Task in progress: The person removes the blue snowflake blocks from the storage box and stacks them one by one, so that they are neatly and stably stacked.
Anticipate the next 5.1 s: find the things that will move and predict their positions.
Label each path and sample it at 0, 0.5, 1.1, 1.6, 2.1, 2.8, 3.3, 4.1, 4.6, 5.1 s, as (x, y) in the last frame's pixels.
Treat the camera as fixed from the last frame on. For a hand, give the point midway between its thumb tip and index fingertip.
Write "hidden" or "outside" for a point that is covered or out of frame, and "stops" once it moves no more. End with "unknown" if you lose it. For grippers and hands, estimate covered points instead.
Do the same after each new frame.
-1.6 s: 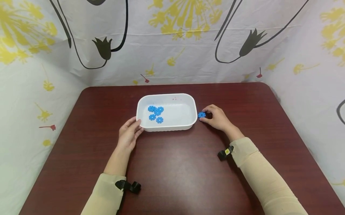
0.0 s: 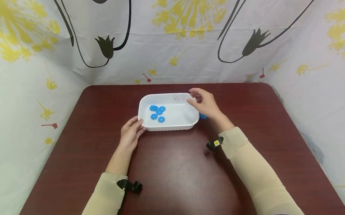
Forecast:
blue snowflake block: (161, 119) (161, 119) (161, 119) (161, 119) (161, 119) (161, 119) (162, 119) (163, 118) (167, 113) (171, 109)
right hand: (191, 96) (179, 100) (171, 105) (166, 108) (162, 112) (162, 119) (165, 120) (165, 119) (169, 114) (173, 110)

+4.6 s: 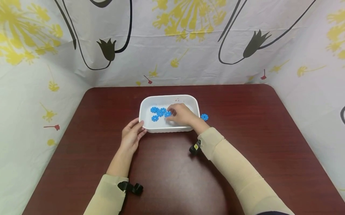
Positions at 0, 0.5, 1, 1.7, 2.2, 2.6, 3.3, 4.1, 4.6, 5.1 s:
blue snowflake block: (168, 114) (172, 110) (178, 106) (190, 102) (198, 102) (203, 105) (205, 111) (204, 115) stops
right hand: (170, 116) (174, 111) (180, 106) (192, 103) (200, 103) (205, 106) (207, 112) (207, 116) stops

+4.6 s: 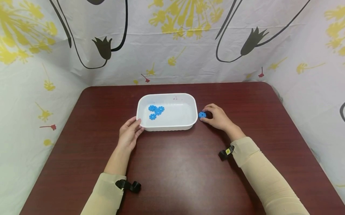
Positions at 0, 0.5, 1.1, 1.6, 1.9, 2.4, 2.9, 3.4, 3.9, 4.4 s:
right hand: (205, 115) (205, 114) (201, 99) (189, 97) (181, 99) (171, 103) (166, 105) (162, 106) (159, 110) (160, 111)

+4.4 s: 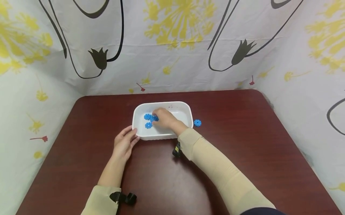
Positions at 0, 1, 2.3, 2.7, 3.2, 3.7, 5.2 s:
blue snowflake block: (155, 118) (154, 120) (155, 121) (156, 120) (159, 116) (162, 112) (178, 106)
right hand: (155, 119) (157, 121) (158, 122) (158, 121) (161, 117) (164, 113) (180, 107)

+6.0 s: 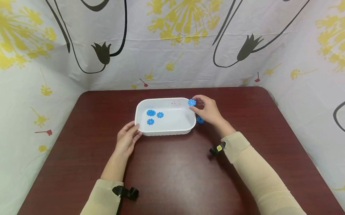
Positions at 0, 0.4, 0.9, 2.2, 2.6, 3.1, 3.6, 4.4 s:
blue snowflake block: (192, 103) (197, 104) (200, 108) (201, 119) stops
right hand: (195, 103) (200, 104) (203, 110) (204, 119) (204, 116) (199, 103) (191, 98) (177, 102)

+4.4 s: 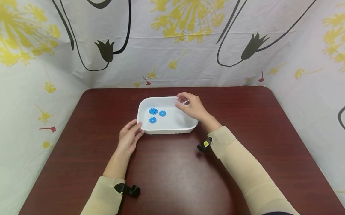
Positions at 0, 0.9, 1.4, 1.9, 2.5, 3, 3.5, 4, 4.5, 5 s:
blue snowflake block: (162, 113) (162, 113) (162, 113) (162, 113) (163, 115) (165, 117) (165, 115) (165, 112) (168, 109) (172, 105)
right hand: (180, 101) (169, 105) (166, 109) (166, 115) (166, 115) (168, 117) (168, 116) (168, 113) (171, 110) (175, 106)

